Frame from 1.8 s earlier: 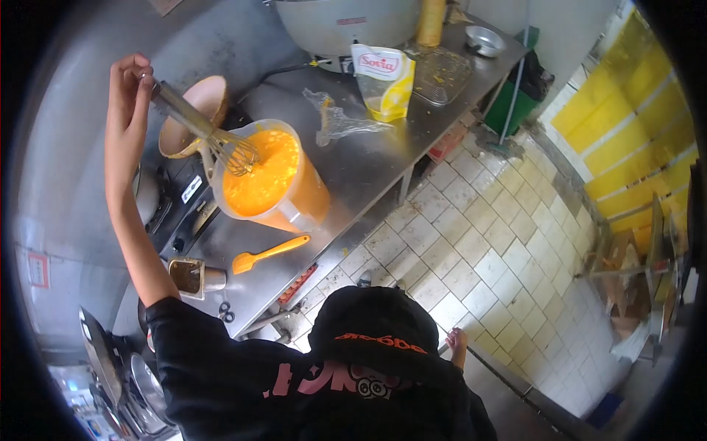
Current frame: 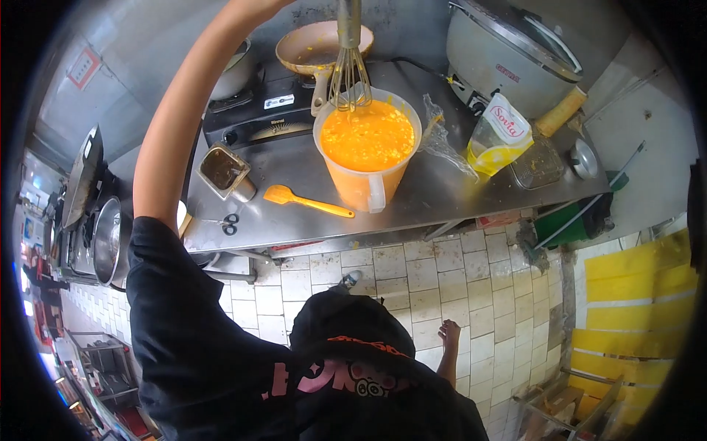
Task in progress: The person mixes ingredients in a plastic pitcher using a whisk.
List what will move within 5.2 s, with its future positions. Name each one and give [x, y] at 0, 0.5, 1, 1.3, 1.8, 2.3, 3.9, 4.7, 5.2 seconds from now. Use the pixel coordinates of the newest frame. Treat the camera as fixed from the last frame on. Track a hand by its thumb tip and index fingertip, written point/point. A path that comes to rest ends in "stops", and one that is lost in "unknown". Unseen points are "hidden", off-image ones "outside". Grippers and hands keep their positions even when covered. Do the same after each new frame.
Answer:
metal balloon whisk: [349, 46] [353, 53] [358, 61] [360, 69] [364, 65] [365, 62] [365, 28] [364, 38] [319, 32]

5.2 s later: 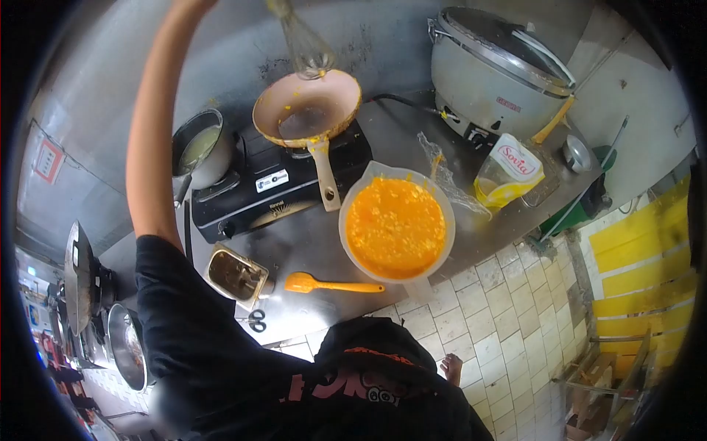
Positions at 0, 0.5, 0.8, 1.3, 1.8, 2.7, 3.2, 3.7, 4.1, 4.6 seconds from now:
metal balloon whisk: [323, 121] [283, 103] [266, 91] [277, 101] [279, 120] [288, 60] [311, 51] [398, 113] [408, 213] [405, 235]

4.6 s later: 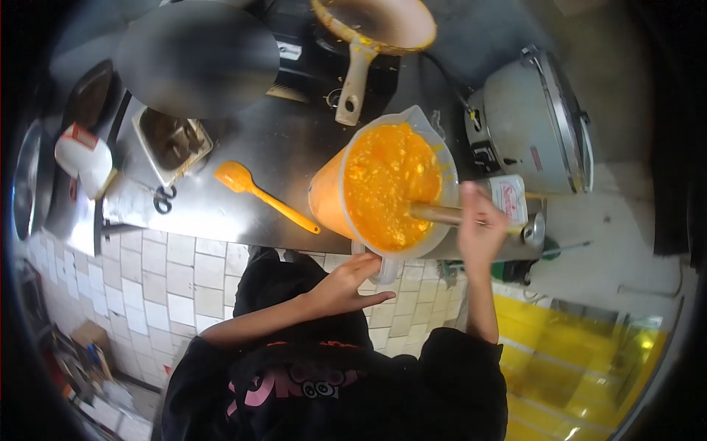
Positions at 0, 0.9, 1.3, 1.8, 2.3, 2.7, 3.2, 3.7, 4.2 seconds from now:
metal balloon whisk: [425, 211] [395, 218] [390, 215] [386, 218] [378, 211] [359, 222] [366, 207] [371, 209] [374, 205]
left hand: [390, 292]/[386, 271] [394, 279]/[381, 269] stops
right hand: [478, 184]/[481, 214] [433, 175]/[440, 203] [410, 181]/[422, 208] [395, 172]/[411, 200] [375, 179]/[395, 205] [369, 219]/[376, 221] [375, 208]/[375, 205] [381, 209]/[384, 211] [382, 199]/[390, 198]

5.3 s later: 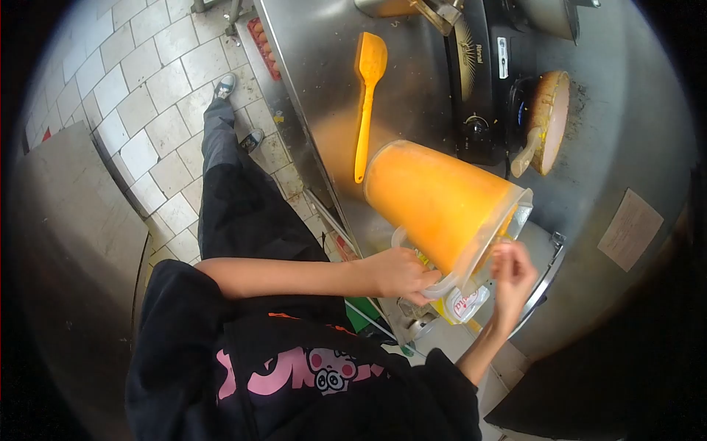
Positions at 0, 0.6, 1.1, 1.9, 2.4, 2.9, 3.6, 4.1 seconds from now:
metal balloon whisk: [497, 243] [510, 257] [501, 247] [490, 245] [492, 248] [494, 252] [536, 262] [500, 240]
right hand: [513, 251]/[504, 255] [550, 281]/[546, 290] [533, 269]/[525, 275] [521, 249]/[509, 256] [516, 248]/[506, 261] [520, 259]/[508, 271] [601, 305]/[585, 307] [528, 247]/[517, 259]

